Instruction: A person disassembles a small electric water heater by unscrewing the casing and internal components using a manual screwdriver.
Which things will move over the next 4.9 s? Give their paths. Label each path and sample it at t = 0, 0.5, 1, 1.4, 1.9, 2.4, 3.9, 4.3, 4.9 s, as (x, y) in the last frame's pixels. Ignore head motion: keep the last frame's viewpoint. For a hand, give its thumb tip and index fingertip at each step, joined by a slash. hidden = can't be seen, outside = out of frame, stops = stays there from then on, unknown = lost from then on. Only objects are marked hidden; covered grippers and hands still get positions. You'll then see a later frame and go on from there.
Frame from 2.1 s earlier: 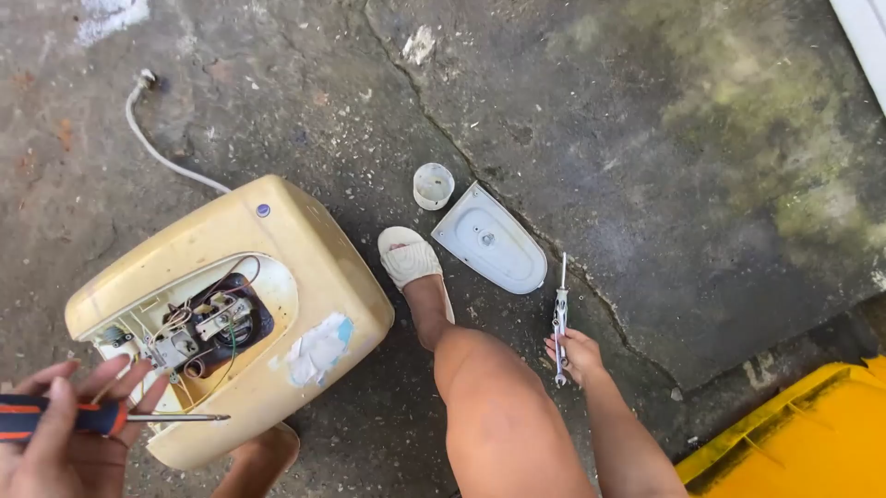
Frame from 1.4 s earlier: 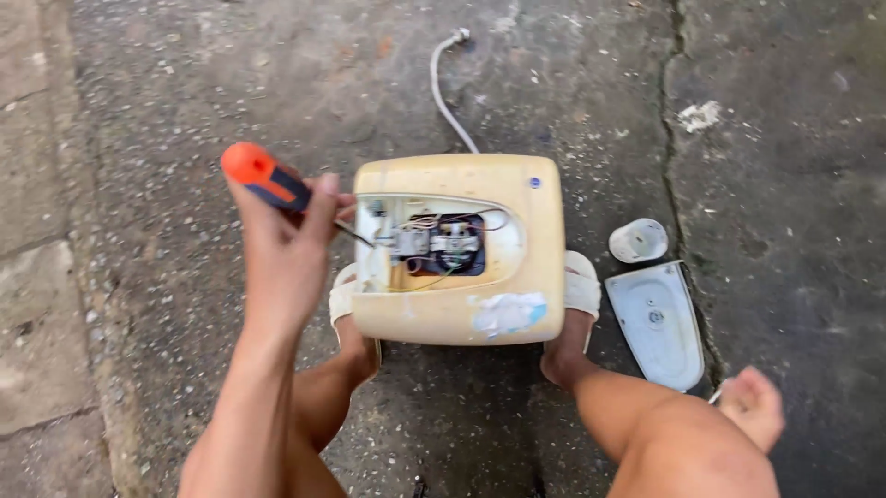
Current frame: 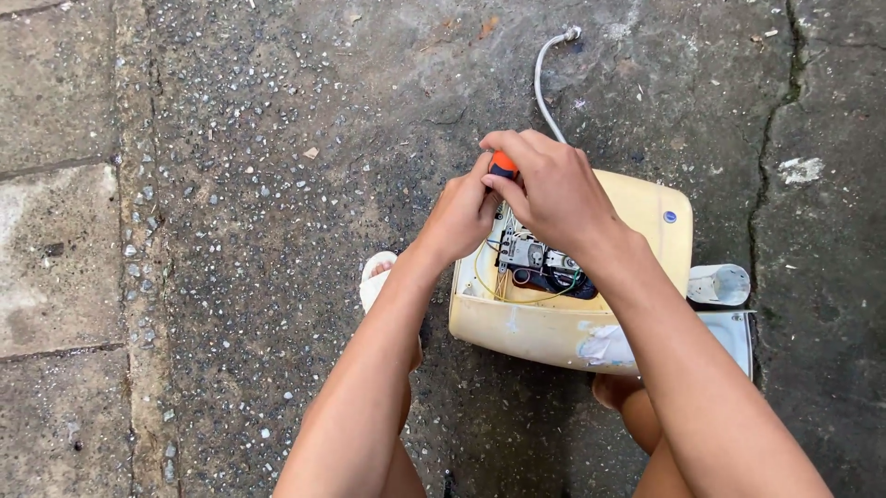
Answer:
left hand: (499, 187)/(505, 175) (502, 189)/(509, 178) (491, 200)/(500, 205) (497, 198)/(495, 203) (496, 220)/(500, 192) (500, 206)/(487, 202) (496, 200)/(497, 181) (500, 209)/(509, 186) (483, 208)/(481, 183)
right hand: (493, 179)/(484, 141) (496, 180)/(490, 144) (493, 166)/(538, 174) (495, 170)/(518, 168) (497, 199)/(486, 189) (493, 179)/(514, 175) (476, 185)/(512, 165) (508, 188)/(503, 184) (468, 178)/(474, 181)

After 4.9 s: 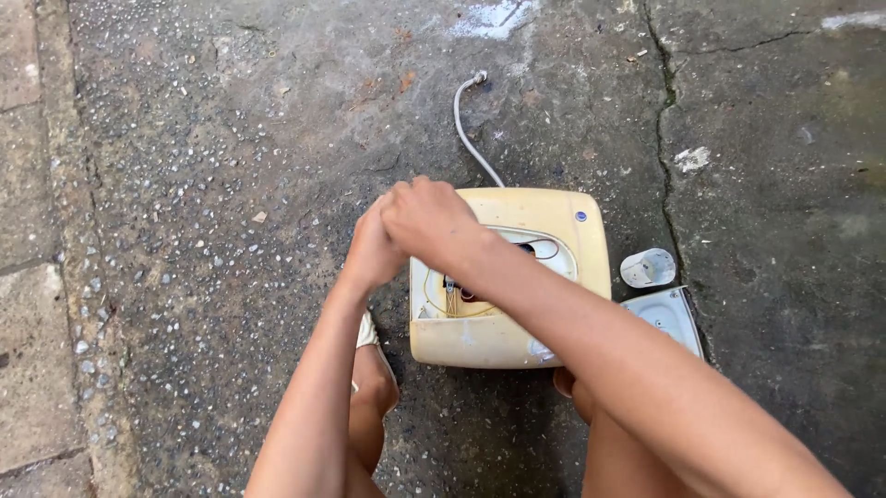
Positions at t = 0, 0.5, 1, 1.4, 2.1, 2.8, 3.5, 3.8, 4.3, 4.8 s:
left hand: (419, 231)/(414, 210) (431, 220)/(412, 220) (431, 225)/(424, 213) (425, 226)/(423, 210) (419, 218)/(417, 207) (428, 225)/(414, 216) (432, 214)/(412, 206) (427, 224)/(425, 202) stops
right hand: (400, 207)/(407, 210) (405, 211)/(434, 190) (416, 202)/(417, 189) (416, 200)/(413, 195) (415, 198)/(412, 188) (425, 201)/(415, 191) (423, 193)/(439, 182) (433, 199)/(424, 183) (418, 203)/(443, 180) (428, 198)/(442, 184)

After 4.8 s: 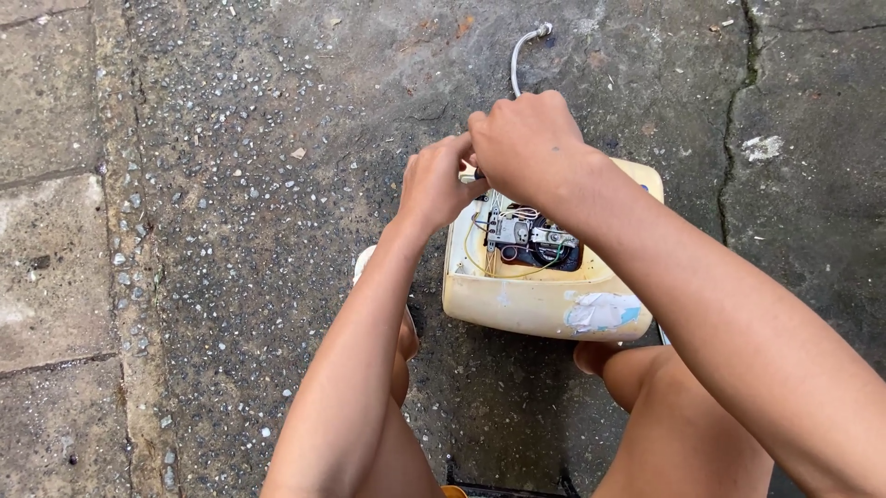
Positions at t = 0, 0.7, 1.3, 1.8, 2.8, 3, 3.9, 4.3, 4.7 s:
orange and blue screwdriver: (475, 172) (476, 173) (479, 173) (481, 174) (480, 174) (484, 165) (467, 122) (447, 100) (437, 90)
left hand: (485, 187)/(479, 163) (483, 188)/(473, 171) (485, 190)/(474, 174) (485, 188)/(476, 174) (489, 189)/(478, 167) (483, 183)/(476, 171) (489, 138)/(474, 138) (462, 95)/(464, 106) (450, 81)/(454, 92)
right hand: (488, 156)/(505, 142) (481, 163)/(510, 145) (490, 166)/(505, 140) (493, 155)/(502, 143) (489, 163)/(509, 144) (493, 170)/(506, 147) (569, 202)/(562, 181) (559, 186)/(548, 177) (631, 166)/(613, 165)

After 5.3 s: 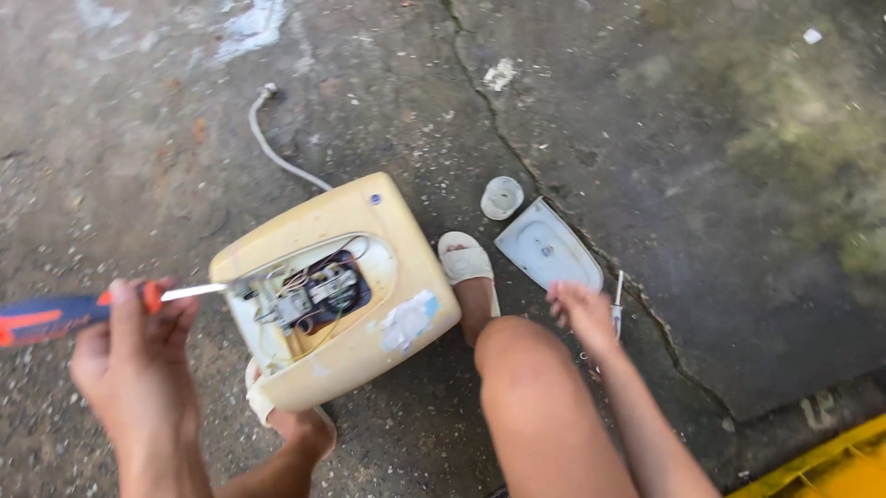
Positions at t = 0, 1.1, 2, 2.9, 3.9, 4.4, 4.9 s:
cream electric water heater: (335, 290) (335, 290) (357, 274) (314, 300) (226, 369) (226, 386) (231, 398)
orange and blue screwdriver: (104, 306) (144, 312) (245, 381) (237, 464) (96, 472) outside outside
left hand: (117, 292)/(141, 295) (139, 306)/(145, 306) (269, 370)/(271, 384) (242, 443)/(259, 440) (123, 435)/(129, 461) (119, 469)/(144, 491) outside
right hand: (561, 290)/(550, 300) (515, 270)/(506, 274) (459, 272)/(482, 256) (327, 377)/(335, 304) (325, 339)/(333, 319) (334, 327)/(341, 321) (270, 359)/(298, 301)

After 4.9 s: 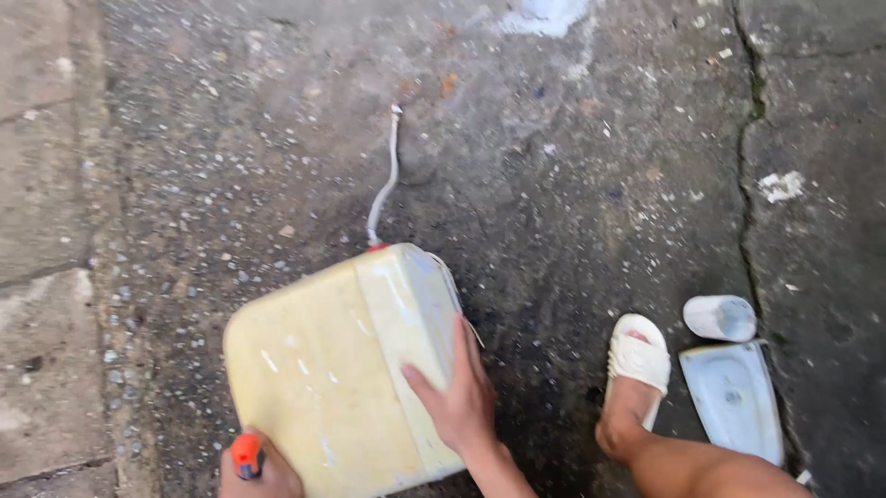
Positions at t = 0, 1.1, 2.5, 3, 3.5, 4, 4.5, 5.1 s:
cream electric water heater: (349, 373) (315, 372) (364, 341) (517, 298) (533, 299) (539, 290) (513, 314) (513, 314)
orange and blue screwdriver: (248, 458) (149, 443) (211, 415) (369, 328) (406, 333) (379, 347) (379, 462) (391, 420)
left hand: (252, 435)/(266, 450) (170, 424)/(172, 450) (226, 407)/(236, 424) (382, 325)/(387, 338) (421, 338)/(425, 348) (394, 335)/(399, 359) (415, 451)/(412, 461) (420, 410)/(421, 416)
right hand: (410, 372)/(460, 323) (348, 452)/(339, 398) (464, 346)/(463, 331) (618, 350)/(625, 324) (611, 329)/(634, 310) (624, 309)/(646, 299) (609, 416)/(605, 379) (550, 423)/(546, 403)

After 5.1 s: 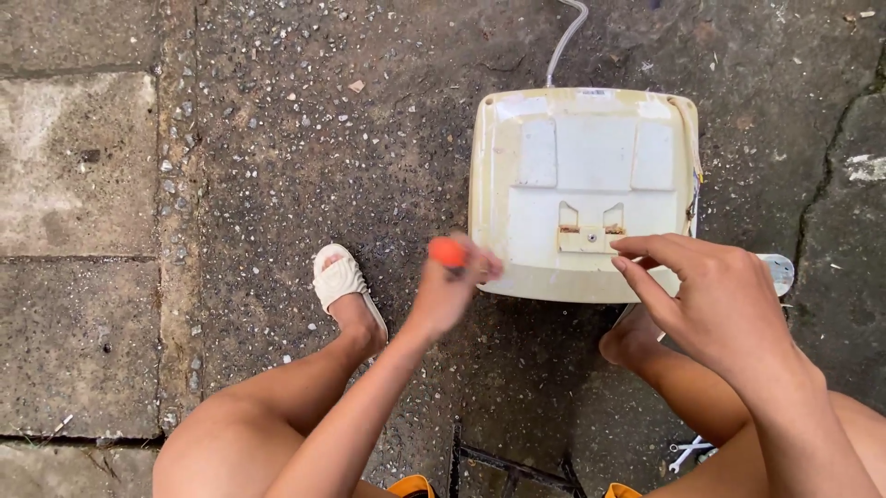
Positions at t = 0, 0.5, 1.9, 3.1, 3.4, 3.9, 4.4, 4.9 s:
orange and blue screwdriver: (451, 257) (449, 272) (476, 280) (488, 288) (479, 283) (473, 294) (466, 288) hidden
left hand: (480, 255)/(481, 259) (485, 265)/(480, 275) (503, 270)/(491, 281) (506, 274)/(495, 284) (497, 279)/(489, 285) (501, 305)/(489, 273) (493, 302)/(471, 294) (494, 290)/(488, 287)
right hand: (632, 266)/(627, 253) (645, 277)/(645, 265) (637, 275)/(638, 260) (629, 278)/(628, 261) (470, 318)/(481, 273) (488, 283)/(504, 281) (484, 302)/(480, 259) (498, 290)/(486, 276)

